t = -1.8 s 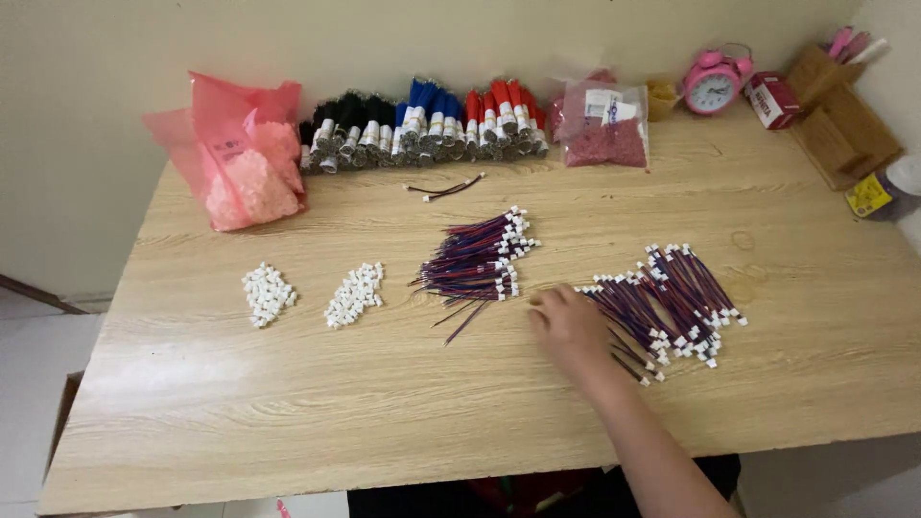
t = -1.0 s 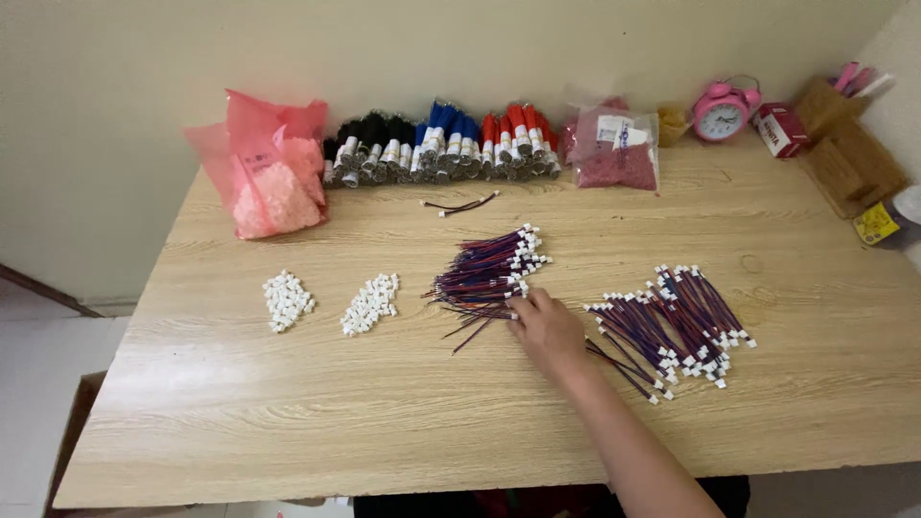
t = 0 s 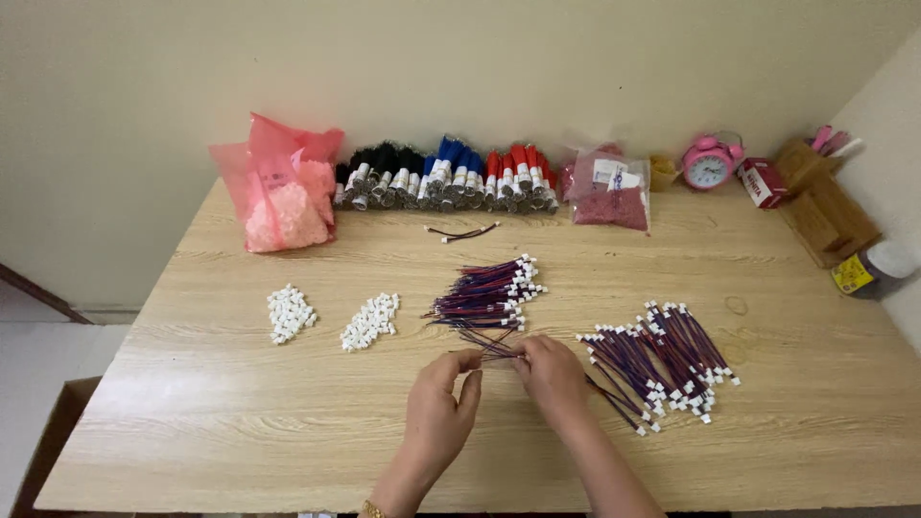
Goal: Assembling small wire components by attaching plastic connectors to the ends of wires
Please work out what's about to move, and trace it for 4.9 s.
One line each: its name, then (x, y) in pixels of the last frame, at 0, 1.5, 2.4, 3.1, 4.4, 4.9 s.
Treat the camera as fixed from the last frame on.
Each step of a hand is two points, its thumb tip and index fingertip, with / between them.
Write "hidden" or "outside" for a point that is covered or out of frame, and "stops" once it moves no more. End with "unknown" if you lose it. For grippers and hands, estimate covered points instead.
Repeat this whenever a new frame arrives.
red and blue wire pair with white plug: (497, 355) hidden (556, 360) (555, 386) (584, 394) (576, 393)
red and blue wire pair with white plug: (492, 344) (487, 361) (475, 360) stops
left hand: (476, 371)/(481, 357) (501, 357)/(510, 357) (485, 377)/(476, 332) (553, 389)/(558, 390) (534, 373)/(537, 371) (542, 378)/(544, 384)
right hand: (512, 361)/(516, 352) (603, 355)/(605, 346) (605, 362)/(600, 358) (568, 385)/(560, 381) (568, 384)/(566, 395) (565, 388)/(559, 393)

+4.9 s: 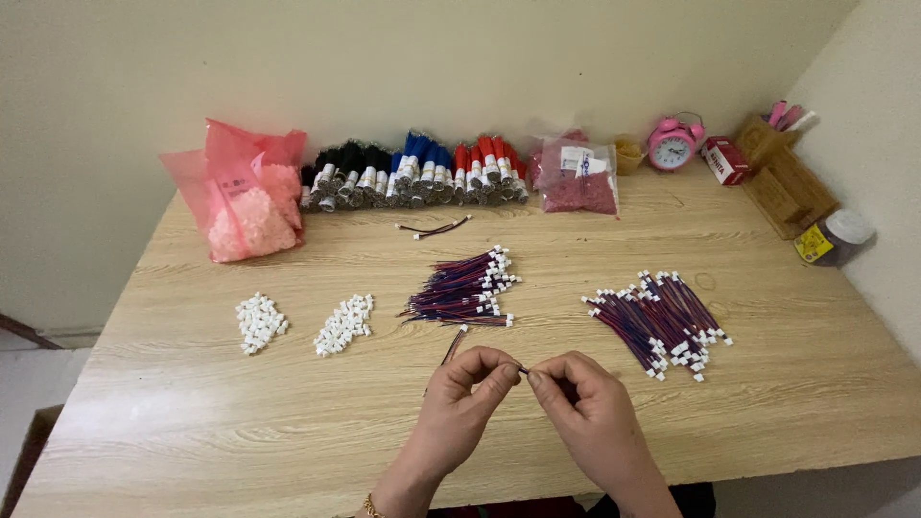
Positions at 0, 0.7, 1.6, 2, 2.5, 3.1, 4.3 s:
left hand: (514, 369)/(515, 375) (409, 343)/(403, 326) (372, 332)/(365, 326) (382, 334)/(378, 338) (464, 350)/(466, 346) (503, 375)/(503, 365) (512, 389)/(509, 379)

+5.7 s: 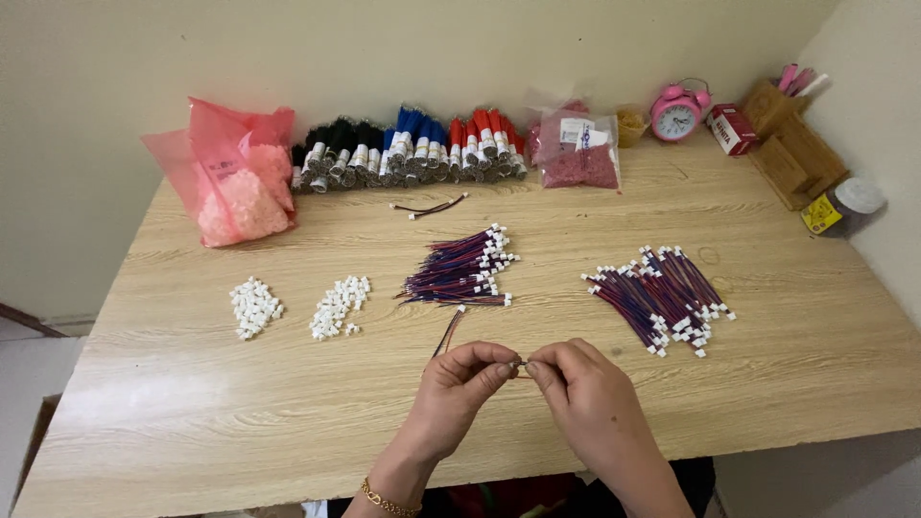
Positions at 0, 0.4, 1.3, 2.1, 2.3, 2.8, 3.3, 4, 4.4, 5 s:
red and blue wire pair with white plug: (547, 374) (551, 377) (549, 363) (553, 369) (555, 370) (555, 370) (564, 348) (613, 341) stops
red and blue wire pair with white plug: (448, 332) (448, 332) (448, 332) (448, 332) (448, 332) (448, 332) (450, 332) (500, 333) (513, 355) (533, 344)
small white plastic connector: (511, 364) (512, 362) (516, 353) (517, 357) (518, 358) (519, 360) (530, 341) (578, 318) stops
left hand: (510, 368)/(512, 357) (513, 368)/(516, 358) (509, 359)/(510, 348) (509, 362)/(511, 351) (509, 363)/(512, 351) (511, 366)/(512, 355) (483, 346)/(481, 330) (492, 332)/(488, 334) (528, 370)/(529, 344) (483, 353)/(486, 365)
right hand: (533, 367)/(533, 367) (535, 371)/(534, 378) (532, 374)/(528, 363) (544, 368)/(546, 373) (545, 367)/(546, 374) (546, 363)/(549, 372) (546, 352)/(549, 349) (516, 333)/(521, 317) (534, 358)/(525, 346) (579, 341)/(577, 325)

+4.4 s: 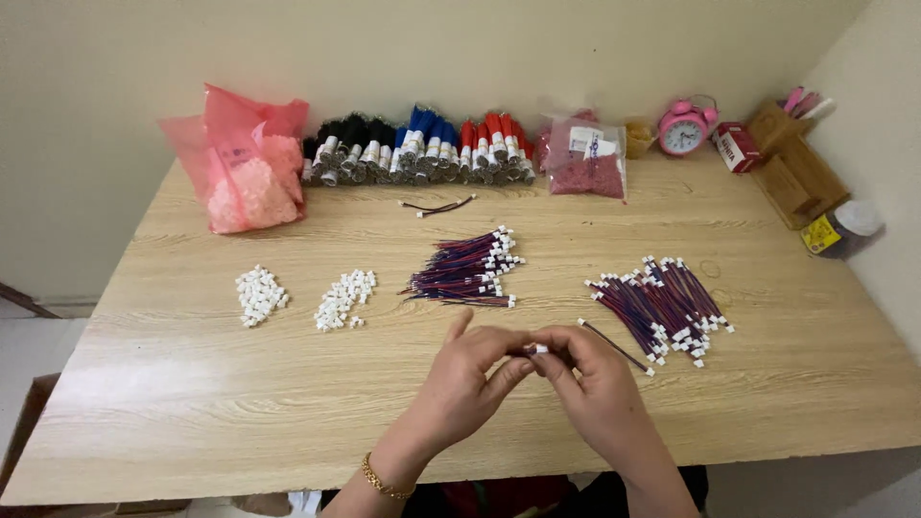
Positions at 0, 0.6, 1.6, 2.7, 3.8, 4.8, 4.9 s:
red and blue wire pair with white plug: (518, 351) (536, 342) (538, 348) (540, 358) (548, 369) (539, 360) (540, 360)
left hand: (532, 366)/(534, 341) (487, 348)/(489, 360) (498, 345)/(501, 353) (368, 323)/(367, 320) (499, 362)/(503, 349) (493, 354)/(496, 342) (493, 354)/(497, 341)
right hand: (538, 355)/(529, 343) (582, 340)/(581, 325) (530, 348)/(526, 348) (522, 357)/(523, 367) (527, 367)/(530, 380) (513, 370)/(506, 359) (512, 371)/(506, 360)

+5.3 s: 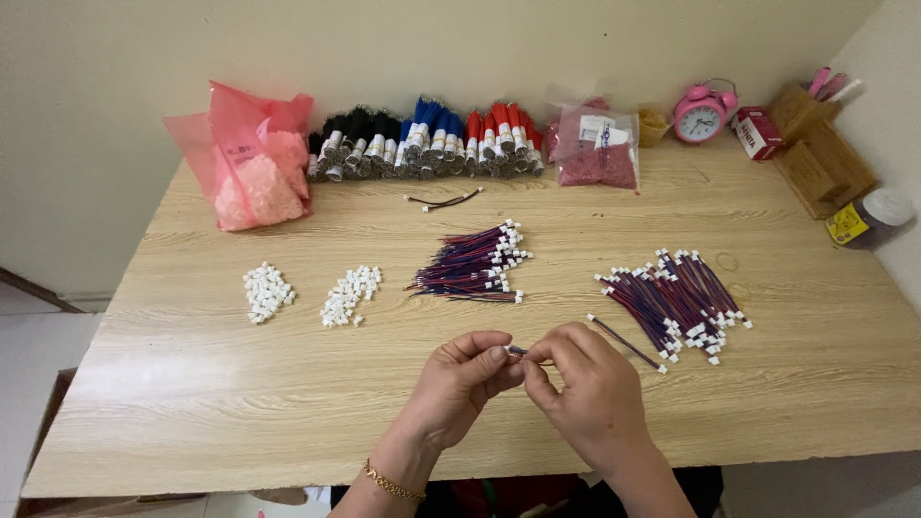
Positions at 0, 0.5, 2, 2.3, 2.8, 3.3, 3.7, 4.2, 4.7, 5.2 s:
red and blue wire pair with white plug: (545, 363) (547, 362) (623, 357) stops
red and blue wire pair with white plug: (482, 299) (482, 299) (510, 313) (509, 331) (544, 341) (538, 351) (542, 351) (542, 345) (548, 358) (540, 361)
small white plastic connector: (508, 350) (510, 352) (585, 326) stops
left hand: (501, 355)/(505, 340) (503, 358)/(506, 344) (503, 308)/(499, 316) (528, 343)/(517, 303) (501, 349)/(504, 357) (508, 352)/(507, 364) (504, 349)/(505, 344) (506, 342)/(507, 347) (487, 344)/(487, 331) (365, 316)/(362, 324)
right hand: (530, 360)/(534, 361) (531, 361)/(535, 362) (531, 322)/(534, 312) (535, 333)/(529, 321) (583, 340)/(578, 325) (525, 355)/(525, 340) (532, 352)/(529, 354) (531, 347)/(527, 341) (533, 357)/(530, 359) (522, 358)/(519, 366)

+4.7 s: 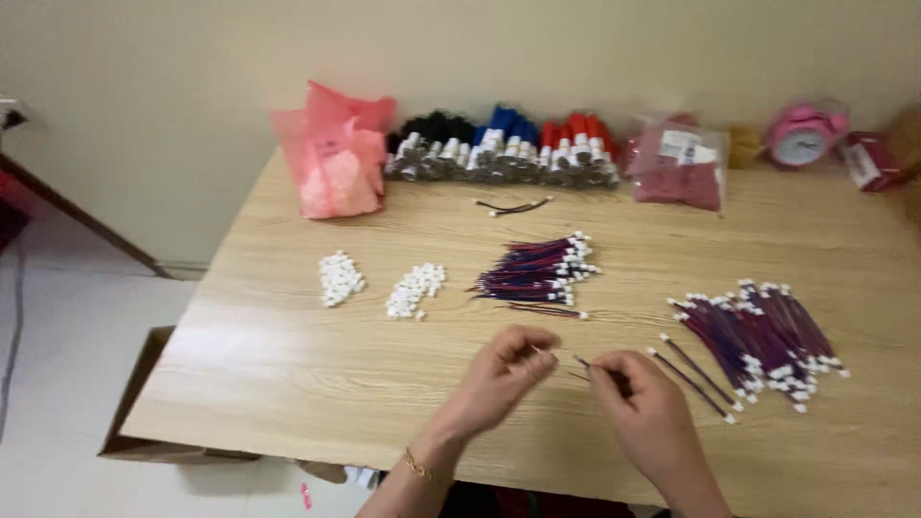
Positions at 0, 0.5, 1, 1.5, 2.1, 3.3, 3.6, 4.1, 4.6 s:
small white plastic connector: hidden hidden (543, 338) (562, 358) (558, 364) (571, 372) stops
left hand: (547, 354)/(547, 341) (424, 312)/(419, 319) (544, 348)/(537, 336) (554, 362)/(557, 349) (562, 375)/(563, 355) (564, 374)/(570, 365) stops
right hand: (593, 374)/(589, 376) (580, 374)/(577, 381) (585, 374)/(584, 380) (590, 380)/(585, 386) (586, 384)/(584, 393) (595, 390)/(597, 395) (593, 389)/(597, 399) (593, 383)/(594, 391) (596, 383)/(597, 390)

